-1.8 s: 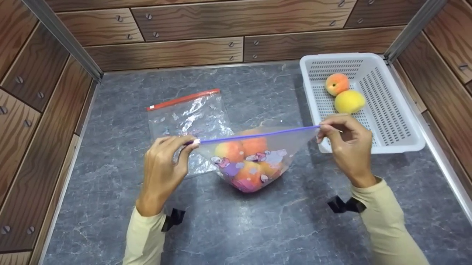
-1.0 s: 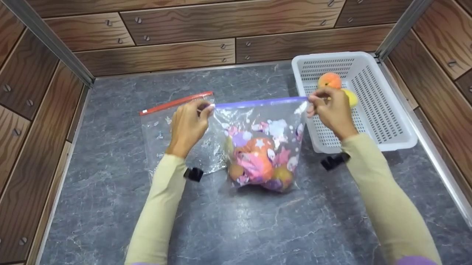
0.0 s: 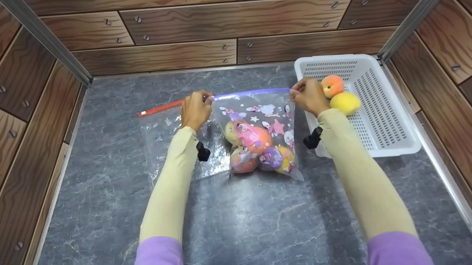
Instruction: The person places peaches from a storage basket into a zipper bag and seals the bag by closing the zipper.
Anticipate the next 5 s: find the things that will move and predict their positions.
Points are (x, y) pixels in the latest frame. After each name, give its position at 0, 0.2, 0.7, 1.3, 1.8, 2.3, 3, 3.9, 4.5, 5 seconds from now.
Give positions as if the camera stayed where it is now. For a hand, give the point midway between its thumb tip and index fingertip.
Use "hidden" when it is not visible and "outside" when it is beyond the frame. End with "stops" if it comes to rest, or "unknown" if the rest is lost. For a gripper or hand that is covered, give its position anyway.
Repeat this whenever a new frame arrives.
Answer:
clear red-zipper bag: (176, 138) (176, 138) (176, 138) (183, 145) (180, 147) (166, 158) (165, 159) (155, 159) (169, 157) (193, 162)
left hand: (220, 101) (220, 100) (229, 139) (210, 167) (199, 174) (188, 170) (213, 139) (198, 141) (197, 144) (204, 148)
right hand: (298, 97) (297, 98) (297, 109) (302, 133) (310, 138) (314, 138) (319, 139) (317, 141) (310, 143) (303, 144)

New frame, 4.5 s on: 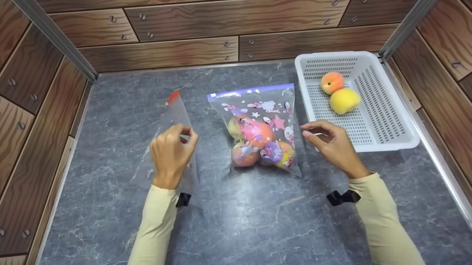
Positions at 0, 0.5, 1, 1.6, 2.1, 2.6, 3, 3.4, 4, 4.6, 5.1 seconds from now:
clear red-zipper bag: (170, 144) (193, 147) (185, 140) (205, 146) (215, 151) (216, 150) (222, 140) (222, 147) stops
left hand: (198, 135) (204, 138) (205, 145) (240, 171) (252, 182) (251, 181) (249, 167) (249, 130) stops
right hand: (308, 135) (301, 136) (292, 137) (267, 128) (253, 133) (261, 135) (265, 131) (262, 133) (258, 139) (256, 139) (256, 135)

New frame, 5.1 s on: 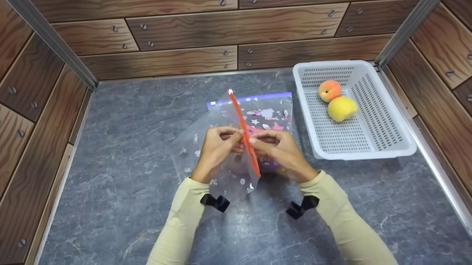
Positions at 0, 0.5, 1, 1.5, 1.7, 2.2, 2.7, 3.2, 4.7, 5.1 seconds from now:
clear red-zipper bag: (221, 156) (223, 154) (226, 155) (230, 159) (230, 160) (230, 158) (232, 163) (230, 163) stops
yellow peach: (342, 109) (342, 109) (342, 109) (342, 109) (342, 109) (342, 109) (342, 109) (342, 109) (340, 110) (345, 99)
left hand: (251, 137) (251, 142) (245, 141) (212, 151) (205, 155) (206, 154) (225, 147) (227, 147) stops
right hand: (256, 143) (254, 137) (261, 137) (284, 139) (289, 143) (288, 147) (280, 145) (291, 132) (346, 115) (349, 105)

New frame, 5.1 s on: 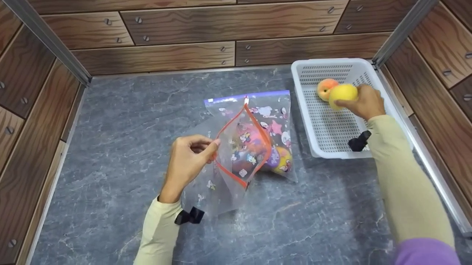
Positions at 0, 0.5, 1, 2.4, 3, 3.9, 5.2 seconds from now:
yellow peach: (343, 97) (311, 85) (276, 107) (212, 183) (199, 179) stops
orange-pink peach: (327, 90) (327, 90) (327, 90) (327, 90) (327, 90) (328, 89) (324, 107)
left hand: (226, 148) (227, 146) (231, 143) (224, 142) (218, 143) stops
right hand: (346, 103) (319, 92) (289, 113) (290, 113) (332, 78) (332, 95) (327, 109)

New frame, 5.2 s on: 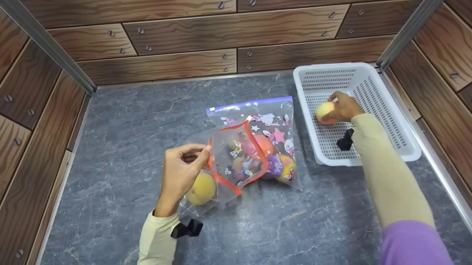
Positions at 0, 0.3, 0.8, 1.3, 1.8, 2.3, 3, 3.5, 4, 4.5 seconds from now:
clear red-zipper bag: (223, 166) (222, 167) (222, 168) (221, 167) (220, 165) (221, 167) (218, 167) stops
yellow peach: (200, 189) (199, 189) (198, 191) (195, 191) (194, 191) (189, 193) (189, 194) (190, 192) (200, 193) (213, 192)
orange-pink peach: (327, 113) (337, 101) (327, 89) (281, 114) (253, 143) (205, 176) (199, 172) (194, 170) (193, 174) (195, 176)
left hand: (219, 153) (218, 152) (219, 152) (219, 151) (220, 149) (217, 147) (215, 146) (208, 144) (204, 147) (201, 155)
right hand: (331, 115) (340, 104) (334, 92) (292, 118) (264, 145) (271, 135) (251, 177) (242, 176) (252, 167) (259, 156)

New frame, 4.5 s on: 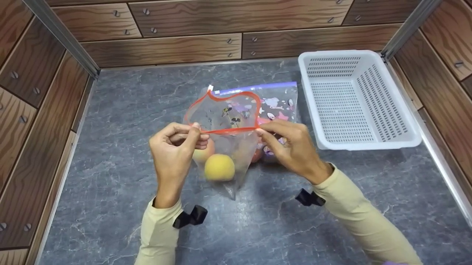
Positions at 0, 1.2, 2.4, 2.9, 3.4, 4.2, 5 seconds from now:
clear red-zipper bag: (221, 145) (228, 140) (239, 152) (239, 153) stops
yellow peach: (219, 169) (231, 169) (254, 177) (252, 179) stops
orange-pink peach: (203, 151) (207, 155) (224, 178) stops
left hand: (208, 132) (192, 87) (183, 123) (189, 125) (189, 126) (192, 126) (195, 128)
right hand: (264, 135) (286, 128) (305, 120) (272, 106) (200, 124) (200, 127) (205, 126)

